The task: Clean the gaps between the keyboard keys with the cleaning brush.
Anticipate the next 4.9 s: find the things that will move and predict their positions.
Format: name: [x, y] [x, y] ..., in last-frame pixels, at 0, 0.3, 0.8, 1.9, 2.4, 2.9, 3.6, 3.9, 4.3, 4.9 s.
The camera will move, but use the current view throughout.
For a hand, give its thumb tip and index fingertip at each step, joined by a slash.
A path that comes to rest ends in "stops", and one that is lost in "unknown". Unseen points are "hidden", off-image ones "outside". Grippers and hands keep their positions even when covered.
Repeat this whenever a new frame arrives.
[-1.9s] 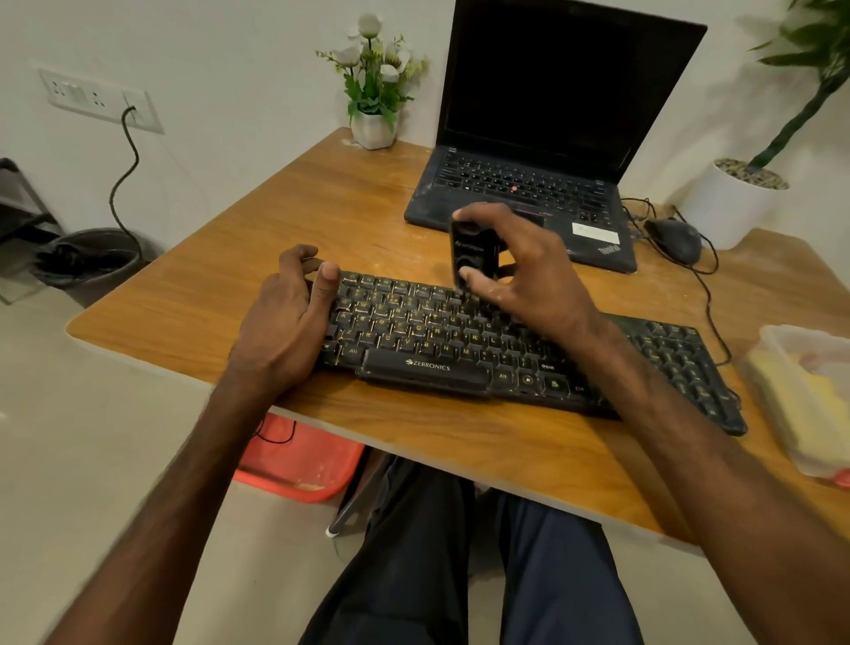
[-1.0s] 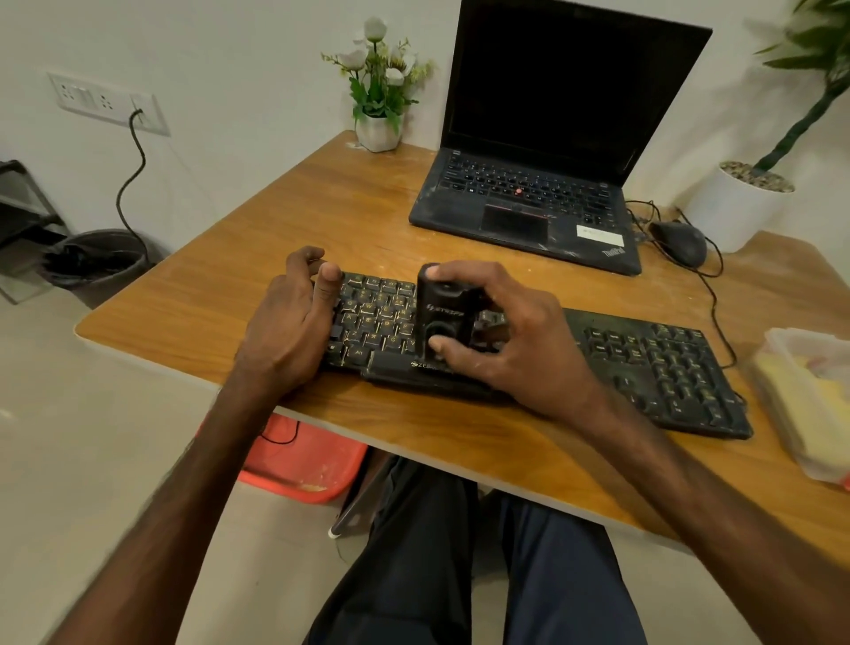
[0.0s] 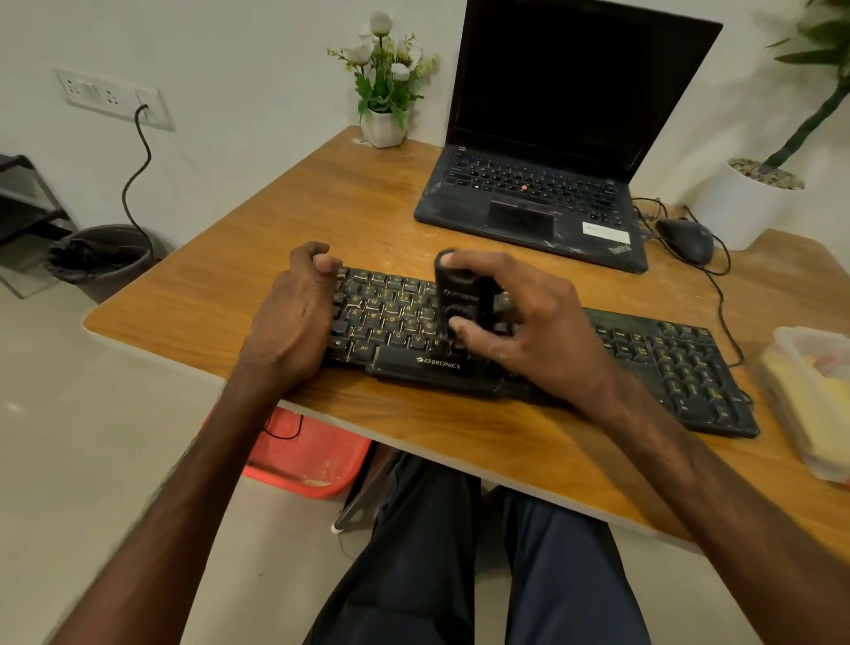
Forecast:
black cleaning brush: [464, 297] [414, 313] [369, 310] [322, 301] [368, 320] [384, 343] [325, 301] [400, 317] [436, 305] [472, 291]
left hand: [319, 249]/[332, 244] [283, 236]/[334, 241] [249, 220]/[321, 236] [333, 271]/[337, 255] [331, 272]/[341, 252] [327, 271]/[342, 251] [346, 283]/[340, 252] [330, 276]/[338, 248] stops
right hand: [454, 323]/[454, 255] [405, 342]/[409, 266] [363, 335]/[365, 261] [319, 327]/[311, 252] [361, 343]/[353, 267] [385, 375]/[362, 312] [321, 330]/[309, 256] [390, 339]/[394, 261] [427, 323]/[445, 244] [461, 291]/[468, 278]

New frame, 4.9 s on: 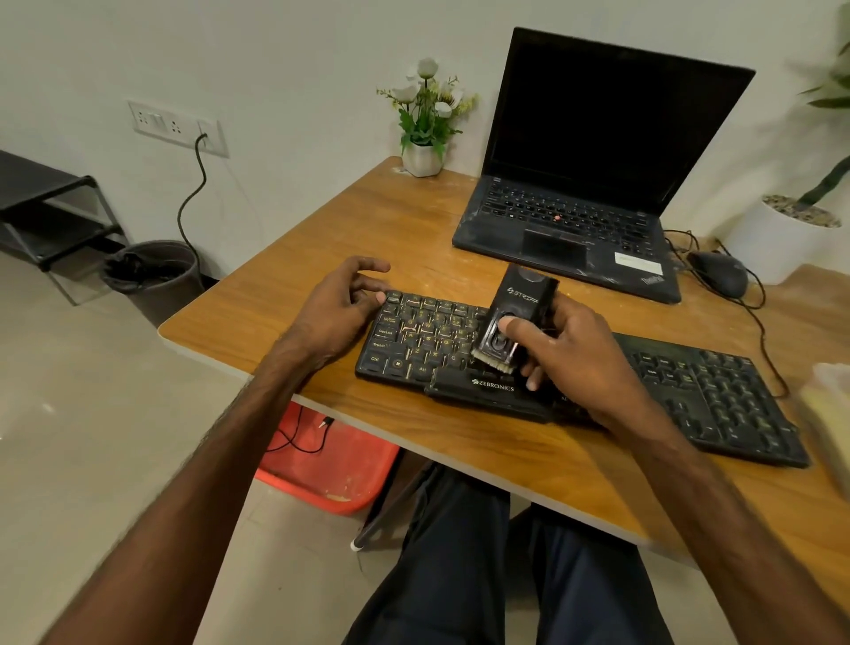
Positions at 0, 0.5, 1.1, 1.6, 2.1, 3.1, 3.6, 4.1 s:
black cleaning brush: [514, 317] [504, 308] [527, 292] [507, 313] [464, 320] [536, 277] [478, 283] [452, 307]
right hand: [504, 316]/[509, 304] [490, 317]/[498, 297] [502, 309]/[532, 264] [491, 339]/[509, 285] [454, 343]/[467, 287] [514, 295]/[538, 250] [463, 305]/[483, 255] [443, 332]/[455, 277]

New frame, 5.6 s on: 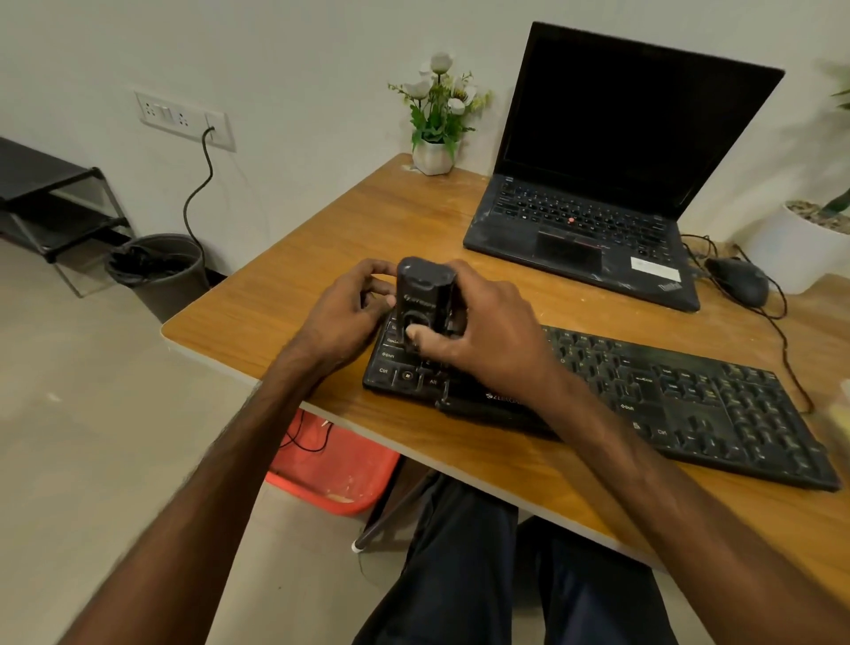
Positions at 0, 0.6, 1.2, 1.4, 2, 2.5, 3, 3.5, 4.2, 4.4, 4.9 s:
black cleaning brush: [425, 305] [386, 333] [424, 272] [389, 313] [425, 263] [393, 279] [396, 262] [446, 256] [453, 295] [484, 269] [517, 273]
left hand: [395, 302]/[403, 274] [409, 311]/[401, 275] [386, 308]/[398, 273] [407, 315]/[397, 283] [392, 303]/[393, 267] [385, 309]/[384, 263] [395, 312]/[374, 245] [398, 312]/[383, 258] [399, 311]/[389, 262] [398, 309]/[394, 262] [396, 311]/[398, 267]
right hand: [410, 326]/[432, 267] [370, 359]/[385, 292] [407, 290]/[427, 242] [388, 336]/[393, 269] [412, 290]/[429, 235] [393, 306]/[397, 258] [393, 283]/[397, 236] [436, 282]/[449, 234] [441, 320]/[447, 269] [469, 291]/[483, 246] [508, 291]/[518, 247]

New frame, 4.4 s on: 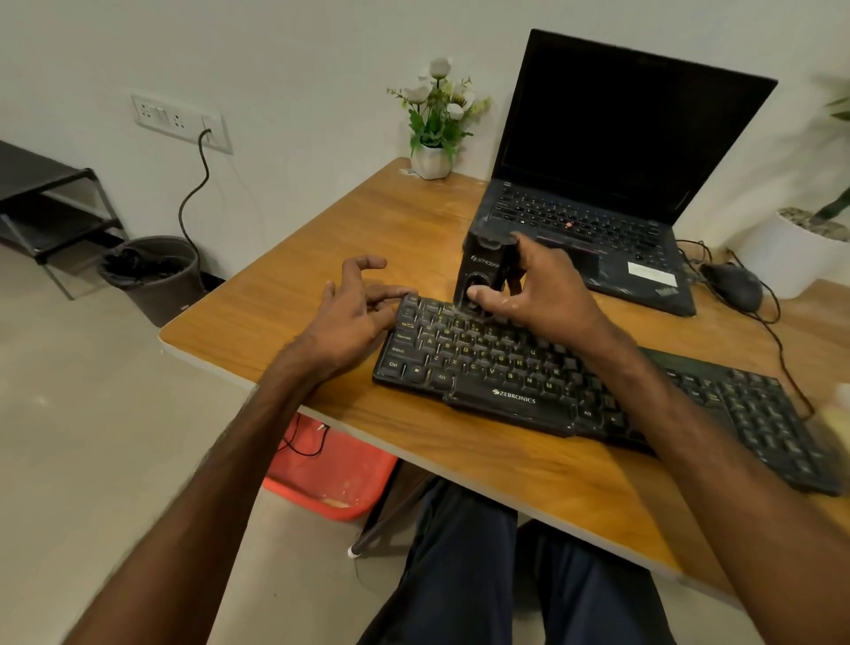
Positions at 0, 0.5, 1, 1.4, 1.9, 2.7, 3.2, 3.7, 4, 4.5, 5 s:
black cleaning brush: [485, 273] [518, 277] [474, 284] [483, 277] [542, 316] [580, 322] [607, 302] [478, 269] [569, 290] [528, 310] [679, 343]
left hand: [399, 312]/[395, 266] [397, 315]/[399, 271] [401, 320]/[401, 273] [402, 318]/[403, 273] [397, 313]/[401, 276] [389, 311]/[405, 280] [390, 315]/[406, 282] [386, 319]/[392, 277] stops
right hand: [470, 295]/[484, 250] [508, 295]/[519, 251] [465, 311]/[479, 257] [470, 305]/[490, 256] [527, 341]/[544, 286] [555, 348]/[587, 297] [583, 318]/[626, 286] [461, 289]/[499, 252] [545, 304]/[591, 279] [500, 323]/[543, 282] [646, 348]/[696, 324]

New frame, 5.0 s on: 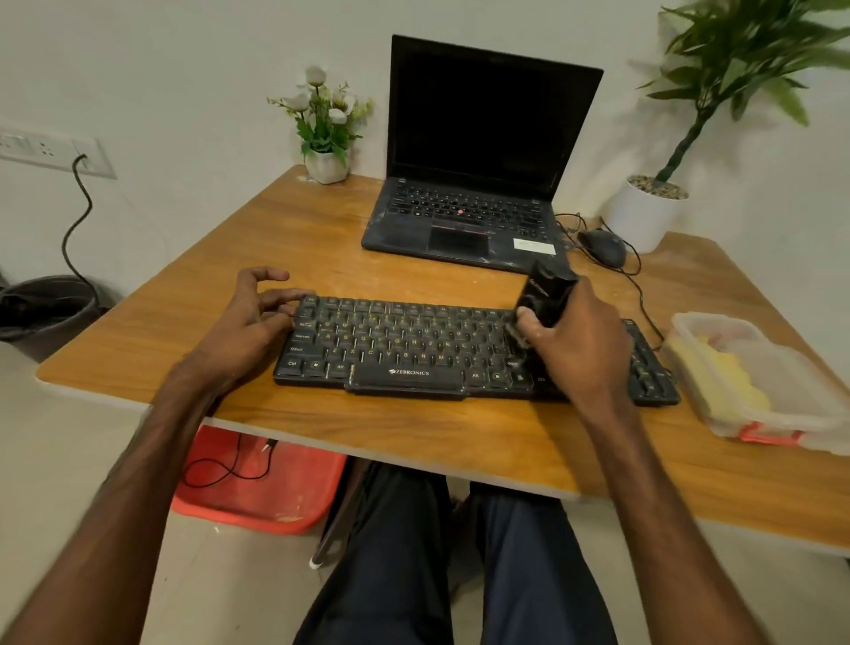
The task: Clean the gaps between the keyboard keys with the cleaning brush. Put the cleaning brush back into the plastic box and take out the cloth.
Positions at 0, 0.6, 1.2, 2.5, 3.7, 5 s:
black cleaning brush: [542, 301] [485, 350] [324, 306] [491, 269] [650, 435] [657, 454]
left hand: [285, 320]/[286, 281] [287, 320]/[290, 282] [286, 329]/[285, 280] [294, 320]/[279, 279] [650, 483]/[635, 397] [785, 403]/[772, 396]
right hand: [516, 309]/[553, 283] [468, 374]/[504, 325] [302, 326]/[332, 278] [470, 280]/[498, 248] [648, 427]/[713, 412] [845, 389]/[825, 347]

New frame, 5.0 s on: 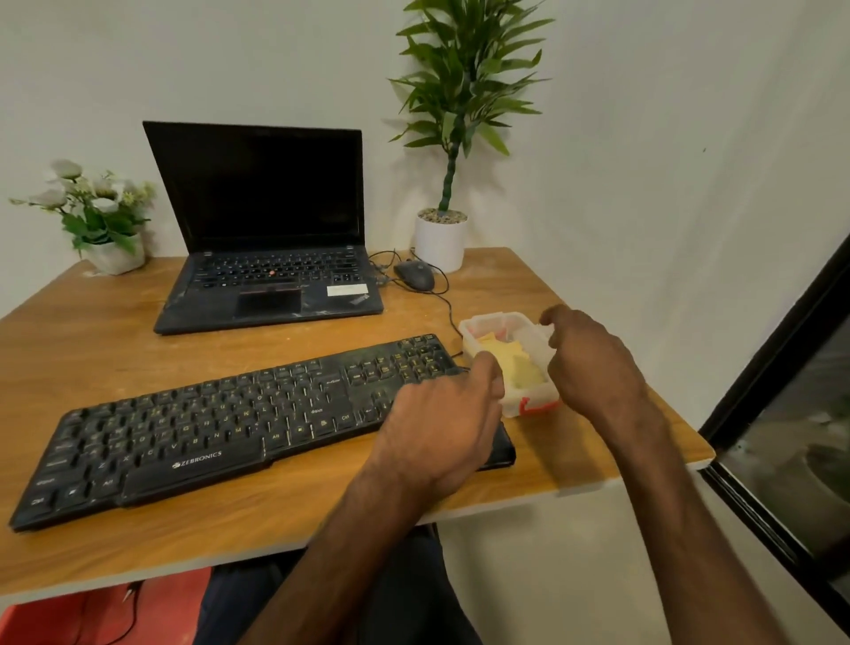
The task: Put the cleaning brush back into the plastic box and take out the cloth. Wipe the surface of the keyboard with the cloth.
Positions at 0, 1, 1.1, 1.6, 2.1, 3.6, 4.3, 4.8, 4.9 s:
yellow cloth: [511, 362] [542, 299] [541, 306] [474, 339] [377, 333] [320, 364] stops
black external keyboard: [259, 420] [259, 420] [261, 418] [238, 428] [153, 464] [148, 463] stops
left hand: [498, 382]/[497, 378] [384, 374]/[373, 345] [404, 398]/[372, 338] [381, 435]/[363, 333] [349, 460]/[314, 342] [352, 460]/[301, 343] [351, 463]/[295, 341] [341, 462]/[293, 340] [343, 463]/[294, 337]
right hand: [565, 351]/[549, 322] [553, 298]/[539, 293] [571, 295]/[538, 293] [483, 321]/[471, 315] [380, 314]/[376, 305] [330, 356]/[305, 356] [335, 367]/[314, 369] [340, 368]/[314, 369] [330, 369]/[310, 371]

